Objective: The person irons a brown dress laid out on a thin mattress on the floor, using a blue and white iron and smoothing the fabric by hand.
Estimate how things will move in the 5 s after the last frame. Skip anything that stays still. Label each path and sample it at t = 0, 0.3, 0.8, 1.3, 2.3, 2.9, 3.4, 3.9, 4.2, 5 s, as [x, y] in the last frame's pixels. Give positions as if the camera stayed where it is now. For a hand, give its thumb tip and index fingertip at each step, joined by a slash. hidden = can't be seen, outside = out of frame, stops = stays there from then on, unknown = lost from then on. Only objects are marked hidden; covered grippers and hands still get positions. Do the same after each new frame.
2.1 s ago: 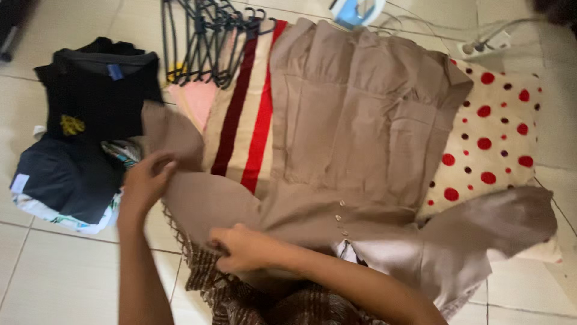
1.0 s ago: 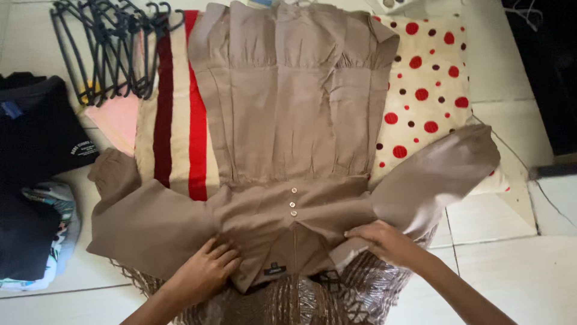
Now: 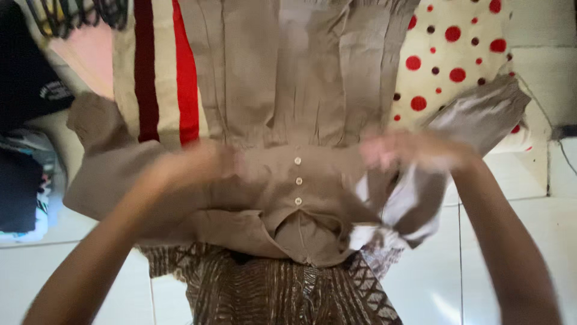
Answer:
brown dress: [298, 119] [294, 128] [293, 127] [295, 123] [295, 105] [296, 103] [291, 99] [297, 96] [286, 101] [290, 100]
left hand: [235, 157]/[231, 155] [219, 97]/[188, 90] [216, 117]/[198, 118] [222, 102]/[197, 69] outside [192, 24]/[139, 15] [229, 126]/[188, 85] [296, 143]/[297, 107] [312, 108]/[303, 85] [342, 79]/[334, 47]
right hand: [389, 152]/[369, 152] [366, 99]/[400, 87] [364, 116]/[381, 101] [357, 97]/[383, 62] outside [392, 31]/[421, 36] [356, 126]/[386, 97] [291, 131]/[299, 93] [348, 84]/[369, 59] [385, 84]/[397, 78]

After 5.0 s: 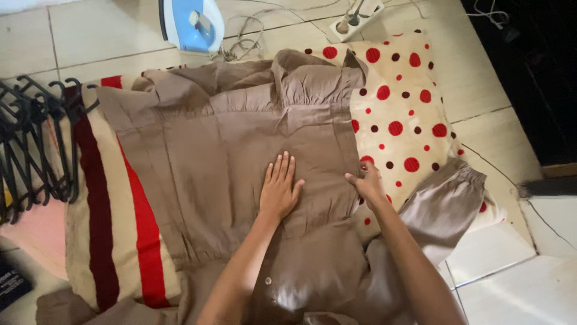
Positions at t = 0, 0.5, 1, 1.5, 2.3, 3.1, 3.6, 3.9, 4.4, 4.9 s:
brown dress: [261, 215] [262, 215] [264, 211] [260, 216] [253, 222] [262, 219] [276, 213] [275, 215] [284, 213] [276, 219]
left hand: [306, 183]/[291, 157] [296, 180]/[290, 158] [307, 179]/[297, 153] [312, 147]/[306, 123] [332, 142]/[322, 114] [337, 192]/[325, 161] [168, 221]/[156, 224] [148, 223]/[141, 226] [153, 182]/[149, 184] [132, 137]/[108, 129]
right hand: [346, 175]/[356, 165] [351, 156]/[345, 160] [346, 152]/[349, 151] [342, 114]/[342, 112] [342, 168]/[357, 143] [353, 196]/[367, 179] [195, 249]/[186, 209] [184, 253]/[181, 209] [184, 257]/[176, 216] [210, 195]/[222, 159]

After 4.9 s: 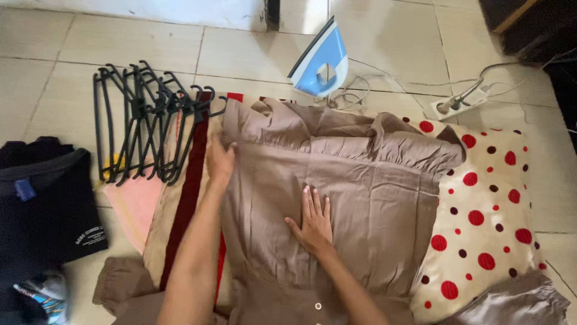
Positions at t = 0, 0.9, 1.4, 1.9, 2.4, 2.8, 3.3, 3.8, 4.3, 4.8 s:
brown dress: [323, 260] [317, 251] [319, 258] [327, 245] [327, 245] [327, 245] [329, 245] [334, 251] [335, 251] [338, 254]
blue and white iron: [321, 63] [321, 63] [321, 63] [328, 58] [444, 20] [365, 212] [327, 224] [327, 177] [323, 195] [292, 197]
left hand: [236, 143]/[219, 130] [226, 244]/[215, 222] [318, 196]/[319, 169] [321, 169]/[320, 148] [318, 168]/[320, 148] [310, 276]/[308, 237] [235, 200]/[218, 194] [226, 194]/[222, 199] [232, 195]/[225, 201] [227, 194]/[226, 190]
right hand: [286, 218]/[306, 189] [273, 265]/[285, 227] [308, 271]/[312, 237] [332, 75]/[350, 61] [452, 21]/outside [351, 203]/[365, 179] [313, 221]/[331, 204] [314, 171]/[331, 157] [313, 196]/[329, 179] [289, 206]/[297, 181]

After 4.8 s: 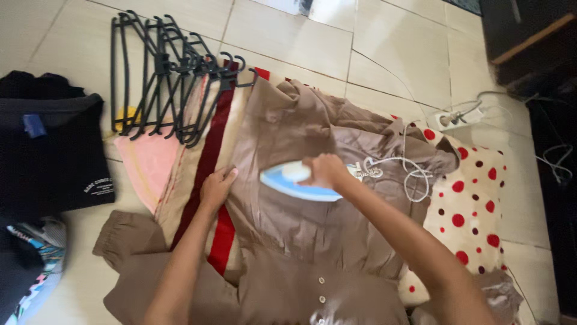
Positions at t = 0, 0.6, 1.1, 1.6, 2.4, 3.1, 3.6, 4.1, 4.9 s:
blue and white iron: [302, 181] [293, 162] [285, 153] [274, 159] [255, 156] [253, 147] [269, 176] [266, 146] [255, 145]
left hand: [235, 170]/[231, 166] [231, 169]/[227, 169] [229, 169]/[226, 171] [235, 190]/[224, 186] [239, 235]/[228, 231] [236, 238]/[231, 240] [232, 237]/[224, 237] [230, 184]/[228, 181] [227, 177]/[226, 183]
right hand: [297, 189]/[305, 168] [281, 164]/[295, 148] [272, 149]/[287, 136] [260, 153]/[277, 140] [242, 153]/[259, 137] [237, 142]/[258, 129] [258, 171]/[277, 157] [255, 140]/[272, 130] [241, 138]/[259, 129]

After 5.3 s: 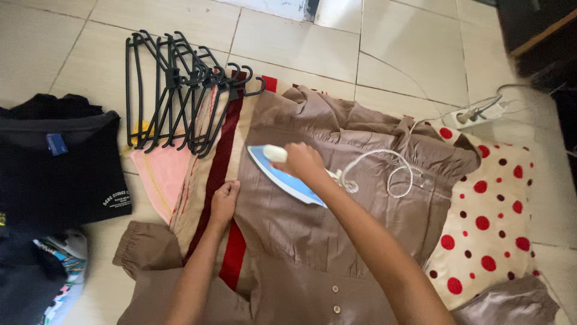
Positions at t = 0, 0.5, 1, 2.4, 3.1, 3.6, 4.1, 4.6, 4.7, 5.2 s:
blue and white iron: [286, 173] [286, 168] [281, 168] [280, 167] [300, 178] [296, 164] [308, 163] [321, 181] [334, 188] [303, 179]
right hand: [271, 167]/[287, 156] [271, 155]/[284, 135] [287, 168]/[274, 133] [278, 165]/[285, 141] [287, 167]/[306, 161] [284, 153]/[301, 146] [297, 155]/[312, 145] [311, 176]/[326, 165] [323, 182]/[336, 170] [300, 177]/[310, 160]

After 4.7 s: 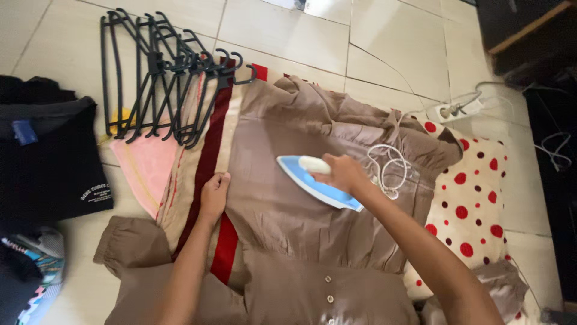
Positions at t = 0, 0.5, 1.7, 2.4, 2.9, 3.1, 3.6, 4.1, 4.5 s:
brown dress: [328, 239] [327, 238] [323, 240] [322, 251] [320, 250] [321, 248] [324, 245] [326, 240] [321, 239]
blue and white iron: [320, 181] [290, 171] [267, 163] [274, 181] [262, 195] [258, 190] [288, 181] [317, 170] [290, 193]
left hand: [227, 174]/[230, 180] [227, 173]/[230, 178] [233, 181]/[229, 185] [243, 276]/[232, 267] [242, 272]/[234, 269] [241, 272]/[234, 269] [244, 275]/[240, 271] [245, 277]/[242, 275] [243, 238]/[224, 231]
right hand: [309, 174]/[322, 163] [287, 170]/[296, 152] [252, 157]/[268, 144] [262, 181]/[276, 165] [249, 197]/[261, 178] [242, 191]/[256, 174] [286, 184]/[287, 166] [310, 163]/[322, 153] [295, 195]/[295, 175]

